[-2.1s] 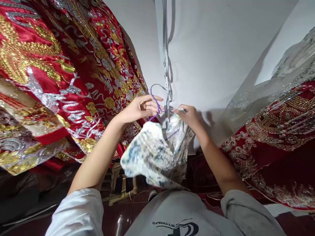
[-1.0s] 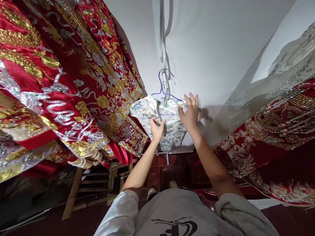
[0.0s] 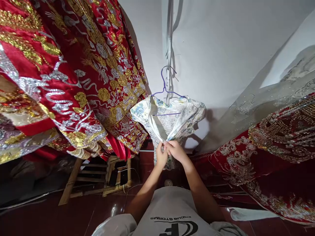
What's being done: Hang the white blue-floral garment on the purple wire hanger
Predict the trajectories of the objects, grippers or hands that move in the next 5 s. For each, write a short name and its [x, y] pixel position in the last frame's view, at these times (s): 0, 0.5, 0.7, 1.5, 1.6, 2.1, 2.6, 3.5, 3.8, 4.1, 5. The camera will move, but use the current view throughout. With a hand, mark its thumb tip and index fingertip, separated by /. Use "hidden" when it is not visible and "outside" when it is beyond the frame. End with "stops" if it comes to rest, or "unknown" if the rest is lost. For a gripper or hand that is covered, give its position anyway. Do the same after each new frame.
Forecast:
white blue-floral garment: [167, 125] [162, 128] [165, 131] [160, 133] [161, 136] [160, 160] [167, 143] [164, 134] [171, 129] [173, 132] [175, 126]
purple wire hanger: [166, 100] [166, 100] [166, 100] [166, 100] [166, 100] [166, 100] [166, 100] [166, 100] [170, 99] [166, 98] [168, 85]
left hand: [168, 146]/[167, 148] [165, 147]/[164, 150] [160, 129]/[157, 122] [136, 136]/[135, 134] [140, 132]/[140, 133] [161, 134]/[161, 133] [151, 147]/[152, 151] [144, 109]/[147, 107] [145, 107]/[149, 104] [139, 98]/[142, 98] [162, 76]/[162, 83]
right hand: [164, 142]/[166, 151] [167, 101]/[167, 110] [166, 108]/[166, 118] [167, 133]/[167, 140] [167, 135]/[168, 142] [159, 147]/[157, 148] [172, 107]/[167, 106] [179, 117]/[179, 121] [200, 112]/[201, 105] [196, 113]/[212, 116] [198, 99]/[195, 105]

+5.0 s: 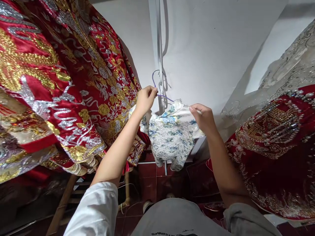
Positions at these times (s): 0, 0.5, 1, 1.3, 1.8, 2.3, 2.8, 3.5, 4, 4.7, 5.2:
white blue-floral garment: [170, 134] [169, 137] [153, 167] [158, 149] [163, 143] [163, 133] [166, 130] [161, 134] [165, 133] [165, 133] [162, 138]
purple wire hanger: [161, 98] [152, 103] [163, 126] [170, 115] [163, 109] [163, 112] [158, 109] [162, 115] stops
left hand: [156, 91]/[157, 97] [150, 91]/[150, 99] [172, 115]/[171, 124] [173, 99]/[171, 106] [144, 107]/[148, 103] [146, 115]/[151, 113] [151, 125]/[150, 118] [162, 149]/[163, 150] [162, 147]/[160, 143] [167, 146]/[167, 148] [166, 153]/[165, 155]
right hand: [188, 109]/[186, 114] [174, 118]/[172, 122] [174, 122]/[168, 122] [180, 108]/[177, 108] [172, 99]/[171, 101] [170, 130]/[174, 128] [169, 139]/[169, 145] [164, 146]/[165, 156] [165, 138]/[168, 143] [167, 134]/[167, 138] [166, 121]/[170, 130]

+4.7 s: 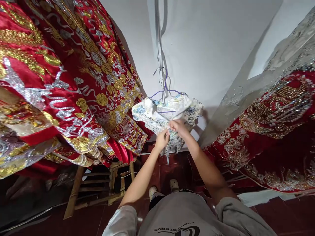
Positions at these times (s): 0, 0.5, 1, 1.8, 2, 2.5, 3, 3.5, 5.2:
white blue-floral garment: [166, 121] [164, 127] [163, 122] [167, 127] [165, 123] [177, 133] [171, 146] [162, 142] [168, 129]
left hand: [170, 134]/[169, 136] [169, 141]/[168, 143] [173, 143]/[173, 145] [157, 101]/[157, 102] [122, 100]/[127, 101] [159, 122]/[159, 125] [169, 144]/[168, 145] [139, 130]/[135, 132] [173, 94]/[163, 103]
right hand: [169, 123]/[169, 127] [167, 108]/[172, 118] [169, 117]/[172, 122] unknown

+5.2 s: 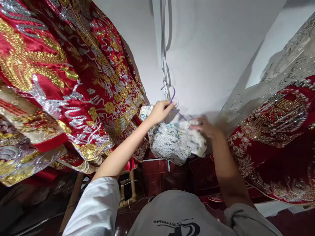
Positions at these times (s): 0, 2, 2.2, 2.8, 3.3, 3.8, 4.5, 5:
white blue-floral garment: [172, 136] [166, 128] [166, 127] [168, 131] [166, 133] [164, 133] [174, 146] [177, 157]
purple wire hanger: [173, 110] [165, 106] stops
left hand: [177, 103]/[168, 112] [157, 126]/[159, 119] [164, 142]/[165, 136] [172, 148]/[171, 151] [170, 145]/[168, 147] [151, 110]/[154, 112] [162, 134]/[162, 138] [174, 148]/[176, 149]
right hand: [188, 127]/[189, 125] [163, 130]/[165, 135] [165, 137]/[168, 141] [170, 142]/[171, 146] [166, 112]/[166, 117] [166, 126]/[167, 131] [174, 141]/[177, 146] [171, 141]/[169, 139]

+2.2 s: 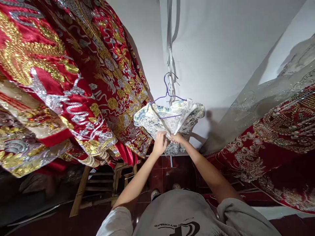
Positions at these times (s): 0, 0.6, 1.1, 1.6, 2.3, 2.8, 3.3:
white blue-floral garment: [169, 125] [171, 129] [170, 131] [167, 131] [177, 145] [180, 156] [175, 152]
left hand: [167, 140]/[169, 134] [175, 146]/[174, 149] [173, 143]/[172, 145] [155, 107]/[158, 109] [165, 132]/[165, 135] [178, 147]/[180, 148] [150, 144]/[151, 147]
right hand: [168, 135]/[171, 139] [173, 140]/[174, 144] [170, 110]/[170, 114] [170, 124]/[171, 128] [178, 139]/[181, 145] [174, 140]/[173, 138] [182, 120]/[180, 120]

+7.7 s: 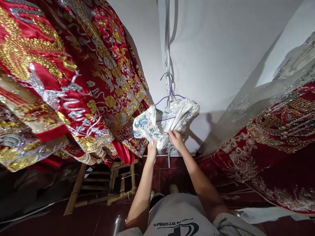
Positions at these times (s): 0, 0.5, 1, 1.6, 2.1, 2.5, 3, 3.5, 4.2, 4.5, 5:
white blue-floral garment: [165, 125] [166, 129] [173, 127] [168, 127] [170, 130] [171, 130] [174, 123] [174, 135] [179, 152] [176, 165] [188, 147]
left hand: [157, 138]/[158, 135] [169, 147]/[165, 143] [172, 146]/[172, 147] [175, 147]/[175, 148] [170, 136]/[169, 130] [158, 104]/[159, 107] [134, 117]/[136, 120] [142, 128]/[143, 125] [178, 138]/[179, 133] [171, 148]/[170, 153] [169, 151]/[163, 156]
right hand: [169, 131]/[171, 136] [170, 140]/[172, 148] [170, 140]/[176, 147] [177, 136]/[178, 141] [173, 108]/[173, 114] [172, 117]/[173, 124] [180, 130]/[181, 136] [172, 146]/[174, 151] [170, 137]/[172, 140] [176, 158]/[176, 156] [203, 107]/[204, 107]

